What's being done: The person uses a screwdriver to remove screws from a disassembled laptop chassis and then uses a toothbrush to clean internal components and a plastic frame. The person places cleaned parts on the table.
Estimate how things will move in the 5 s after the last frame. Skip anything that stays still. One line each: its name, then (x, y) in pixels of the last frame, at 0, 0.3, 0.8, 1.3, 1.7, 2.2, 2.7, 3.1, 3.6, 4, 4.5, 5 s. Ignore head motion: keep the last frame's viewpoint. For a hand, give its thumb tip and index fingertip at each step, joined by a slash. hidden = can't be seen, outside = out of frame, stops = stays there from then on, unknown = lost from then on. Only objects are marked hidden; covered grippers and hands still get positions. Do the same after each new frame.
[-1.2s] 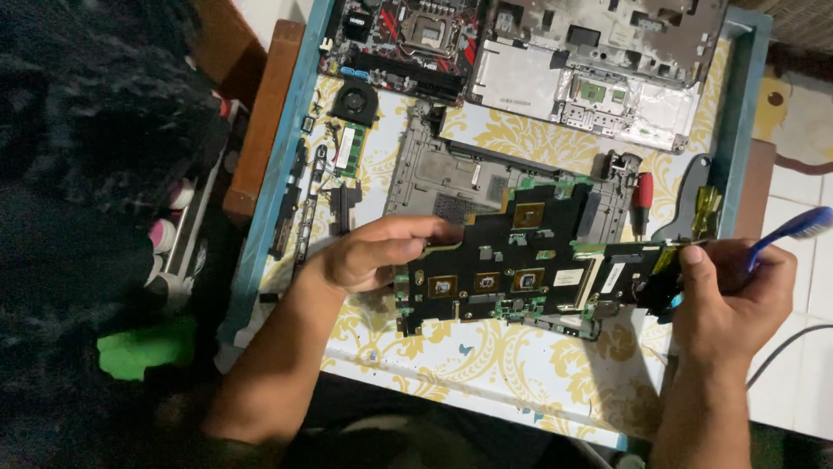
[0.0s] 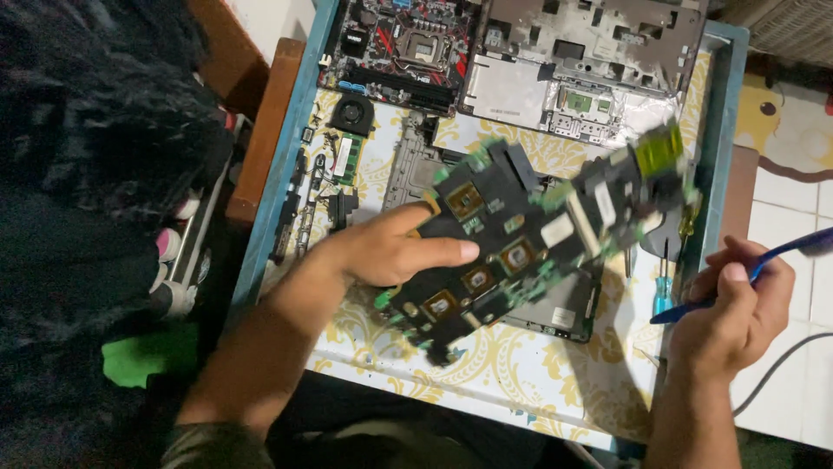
black and green laptop motherboard: (521, 237) (479, 114) (435, 113) (445, 122) (474, 127) (415, 104) (433, 110) (437, 112) (445, 115) (466, 126) (436, 114) (485, 144)
blue toothbrush: (752, 271) (661, 249) (549, 284) (522, 292) (520, 290) (537, 274) (584, 253) (607, 246) (578, 259) (590, 255) (578, 266) (588, 266)
left hand: (471, 251)/(476, 259) (462, 205)/(479, 204) (456, 216)/(410, 251) (466, 222)/(420, 263) (476, 226)/(443, 268) (450, 222)/(412, 248) (454, 234)/(441, 252) (454, 234)/(463, 220) (467, 239)/(481, 233) (459, 247)/(428, 260) (438, 239)/(389, 243) (447, 260)/(404, 249)
right hand: (734, 272)/(729, 245) (630, 271)/(621, 242) (558, 305)/(560, 281) (530, 313)/(527, 291) (527, 309)/(525, 289) (544, 292)/(540, 268) (586, 272)/(591, 258) (605, 266)/(606, 253) (577, 277)/(578, 264) (589, 273)/(589, 263) (582, 282)/(582, 272) (591, 286)/(597, 273)

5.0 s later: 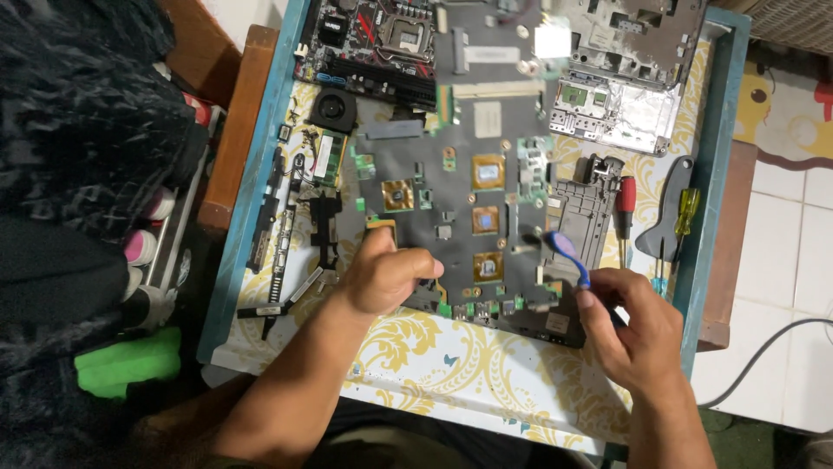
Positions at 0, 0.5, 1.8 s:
blue toothbrush: (583, 274) (573, 287) (559, 286)
left hand: (436, 269)/(389, 259) (427, 261)/(406, 264) (431, 247)/(414, 259)
right hand: (586, 295)/(592, 281) (582, 300)/(574, 286) (571, 301)/(565, 285)

